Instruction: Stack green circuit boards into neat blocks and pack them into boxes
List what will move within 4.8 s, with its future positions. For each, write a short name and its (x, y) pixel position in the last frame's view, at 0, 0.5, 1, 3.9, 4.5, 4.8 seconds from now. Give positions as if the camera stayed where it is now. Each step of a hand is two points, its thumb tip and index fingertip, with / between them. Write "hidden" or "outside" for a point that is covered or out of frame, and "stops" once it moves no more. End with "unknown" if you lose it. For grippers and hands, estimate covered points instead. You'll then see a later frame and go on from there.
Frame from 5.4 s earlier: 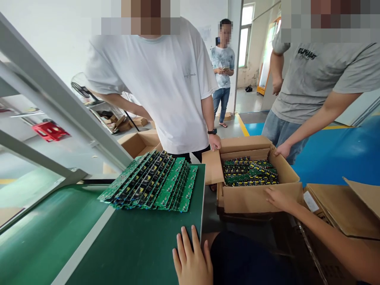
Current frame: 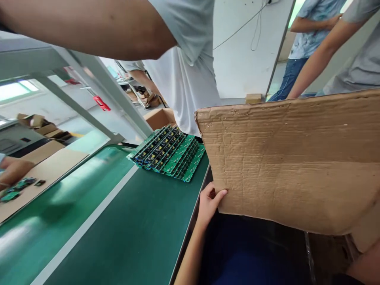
large brown cardboard sheet: (291, 162) (308, 181) (284, 194) hidden hidden hidden
left hand: (226, 189)/(222, 185) (227, 176)/(221, 169) (213, 198)/(212, 196) unknown

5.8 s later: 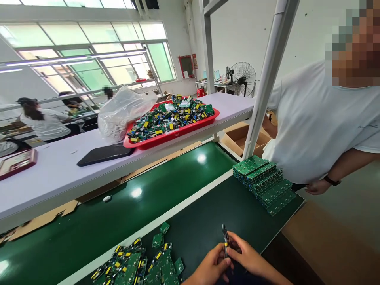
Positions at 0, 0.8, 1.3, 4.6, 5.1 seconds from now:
small black and yellow cutting pliers: (226, 240) (231, 245) (232, 241) (278, 246) (280, 247)
left hand: (233, 259)/(234, 254) (232, 265)/(233, 250) (229, 259)/(231, 245) (228, 257)/(227, 256) unknown
right hand: (226, 249)/(221, 234) (226, 257)/(226, 252) (227, 247)/(228, 247) (254, 220)/(256, 220) (258, 225)/(260, 226)

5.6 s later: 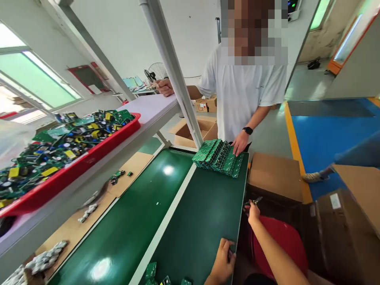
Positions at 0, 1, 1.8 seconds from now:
small black and yellow cutting pliers: (254, 203) outside (286, 269)
left hand: (237, 252)/(237, 245) (262, 284)/outside outside/(284, 272)
right hand: (247, 201)/(247, 203) (252, 284)/outside (280, 268)/(272, 259)

